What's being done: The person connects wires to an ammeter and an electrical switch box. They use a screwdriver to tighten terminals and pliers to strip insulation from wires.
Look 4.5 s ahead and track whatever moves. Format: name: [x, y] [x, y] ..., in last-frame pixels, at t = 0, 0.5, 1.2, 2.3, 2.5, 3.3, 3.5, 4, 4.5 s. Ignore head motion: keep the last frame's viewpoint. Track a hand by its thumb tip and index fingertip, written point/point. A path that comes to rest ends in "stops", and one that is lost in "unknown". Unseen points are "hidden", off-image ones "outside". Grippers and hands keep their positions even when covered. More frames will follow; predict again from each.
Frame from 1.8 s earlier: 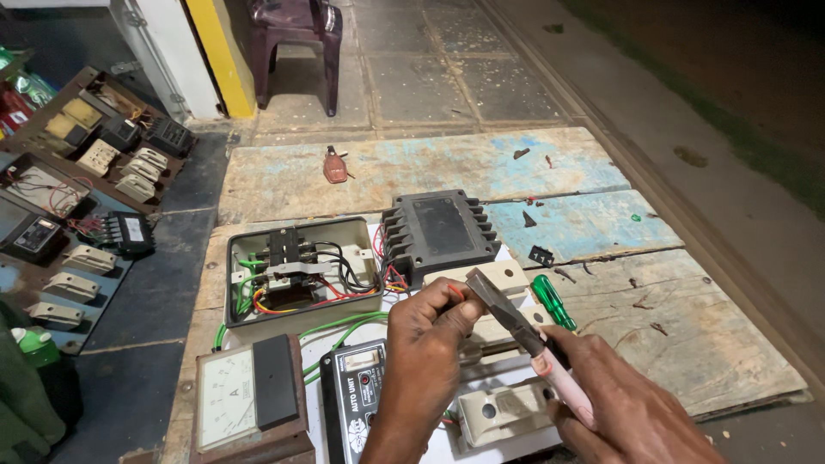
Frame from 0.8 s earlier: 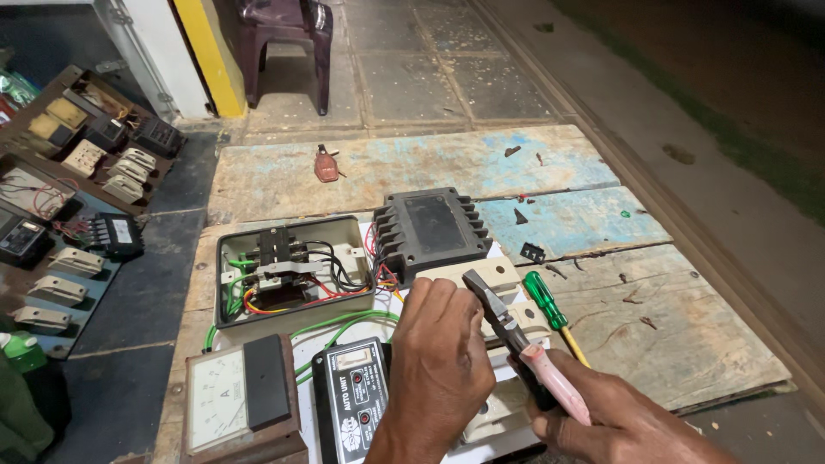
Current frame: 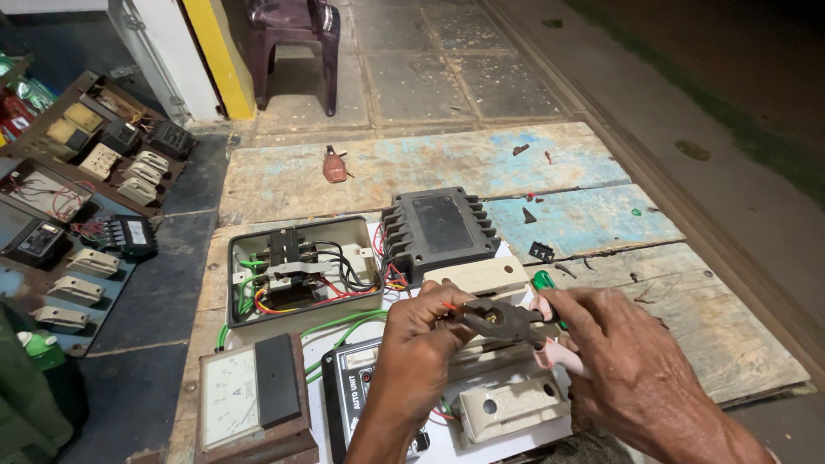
pliers with pink handles: [543, 334] [531, 345] [498, 338] [506, 286] [556, 242] [611, 266] [613, 283] [576, 293] [547, 303]
red and yellow wires: [451, 311] [442, 297] [429, 277] [408, 251] [424, 257] [470, 260] [479, 256] [486, 262] [489, 269]
left hand: [470, 332]/[487, 324] [476, 312]/[473, 316] [460, 270]/[476, 294] [410, 250]/[407, 281] [420, 261]/[421, 289] [466, 263]/[481, 273] [478, 260]/[483, 267] [483, 273]/[497, 276] [496, 279]/[511, 281]
right hand: [568, 365]/[550, 292] [539, 398]/[552, 352] [449, 262]/[464, 275] [489, 194]/[492, 216] [561, 176]/[547, 195] [604, 289]/[564, 278] [626, 281]/[578, 291] [587, 345]/[582, 286] [569, 344]/[561, 265]

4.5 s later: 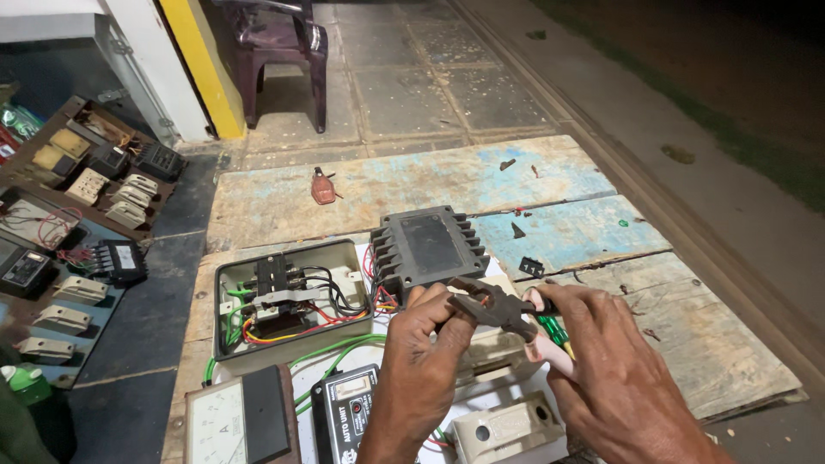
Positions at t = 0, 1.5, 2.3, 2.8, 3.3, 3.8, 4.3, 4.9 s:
pliers with pink handles: [535, 330] [513, 373] [479, 327] [519, 326] [556, 338] [576, 362] [582, 349] hidden
red and yellow wires: [472, 302] hidden [424, 303] hidden hidden hidden hidden [443, 285]
left hand: [479, 313]/[496, 312] [450, 330]/[454, 327] [421, 289]/[447, 303] [418, 249]/[432, 276] [449, 246]/[430, 287] [468, 270]/[456, 284] [458, 260]/[449, 273] [427, 255]/[420, 274]
right hand: [559, 372]/[548, 290] [445, 302]/[456, 308] [412, 256]/[445, 286] [417, 230]/[438, 272] [427, 306]/[448, 275] [447, 328]/[448, 278] [441, 327]/[470, 308] [418, 456]/[415, 402]

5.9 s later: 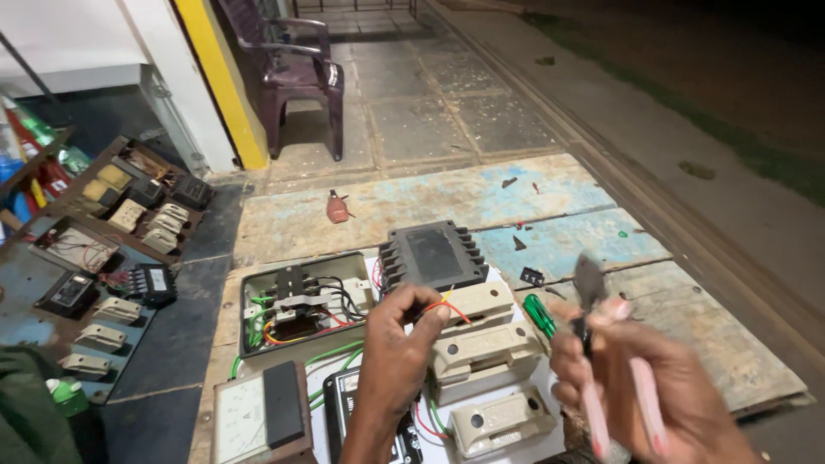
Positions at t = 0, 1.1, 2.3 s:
pliers with pink handles: [607, 342] [522, 364] [469, 348]
red and yellow wires: [442, 304] [409, 295] [402, 304]
left hand: [447, 312]/[445, 316] [431, 294]/[419, 299] [418, 299]/[420, 296]
right hand: [603, 323]/[564, 315] [551, 436]/[512, 380] [493, 437]/[478, 408]

